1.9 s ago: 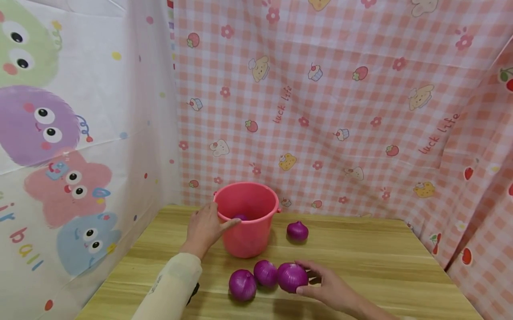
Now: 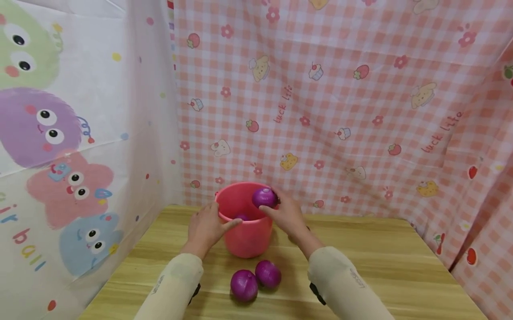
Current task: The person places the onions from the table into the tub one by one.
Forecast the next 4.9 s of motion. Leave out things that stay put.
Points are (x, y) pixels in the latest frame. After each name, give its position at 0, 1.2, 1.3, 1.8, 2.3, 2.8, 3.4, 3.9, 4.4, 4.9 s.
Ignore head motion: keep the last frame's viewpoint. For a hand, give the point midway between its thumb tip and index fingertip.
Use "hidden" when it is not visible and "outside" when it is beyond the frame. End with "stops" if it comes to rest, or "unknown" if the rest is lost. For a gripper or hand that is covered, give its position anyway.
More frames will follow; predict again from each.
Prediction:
purple onion: (265, 198) (252, 211) stops
small purple onion: (299, 232) (299, 232) (299, 232) (299, 232) (299, 230) (299, 229) (303, 230) (311, 225) (306, 210) (302, 200)
right hand: (262, 194) (291, 192) (294, 194) (301, 209) (303, 221) (299, 225) (302, 230) (308, 224) (304, 209) (302, 198)

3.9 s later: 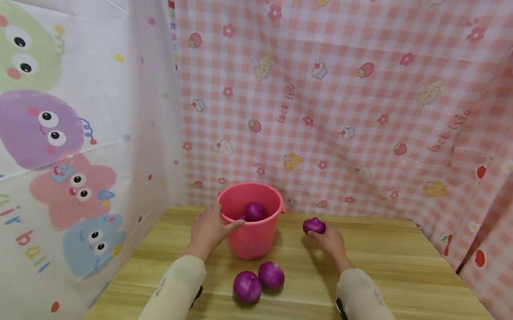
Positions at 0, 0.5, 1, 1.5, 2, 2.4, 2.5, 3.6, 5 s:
small purple onion: (314, 227) (310, 212) (306, 202) (296, 196) (275, 197) (252, 215) (232, 218) stops
right hand: (312, 224) (307, 210) (305, 198) (295, 192) (275, 192) (265, 194) (265, 193) (291, 207) (271, 266)

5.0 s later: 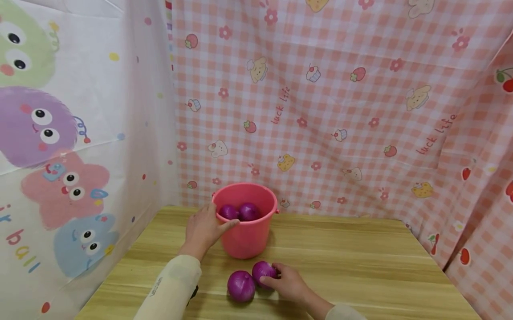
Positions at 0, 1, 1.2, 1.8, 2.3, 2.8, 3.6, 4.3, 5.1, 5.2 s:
purple onion: (265, 274) (271, 260) (276, 248) (283, 209) (267, 196) (244, 211) stops
right hand: (265, 265) (271, 252) (275, 243) (279, 206) (263, 193) (267, 194) (276, 207) (273, 231) (251, 266) (248, 270)

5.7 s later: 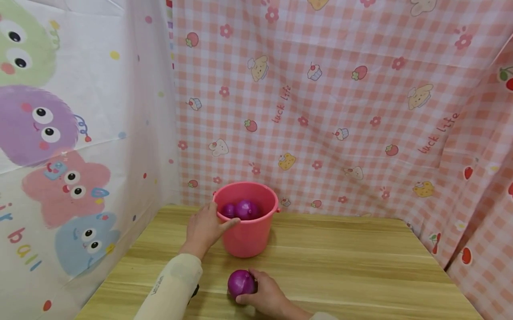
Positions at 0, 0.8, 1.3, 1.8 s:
large purple onion: (241, 284) (248, 278) (262, 250) (269, 213)
right hand: (243, 277) (246, 272) (260, 244) (266, 208)

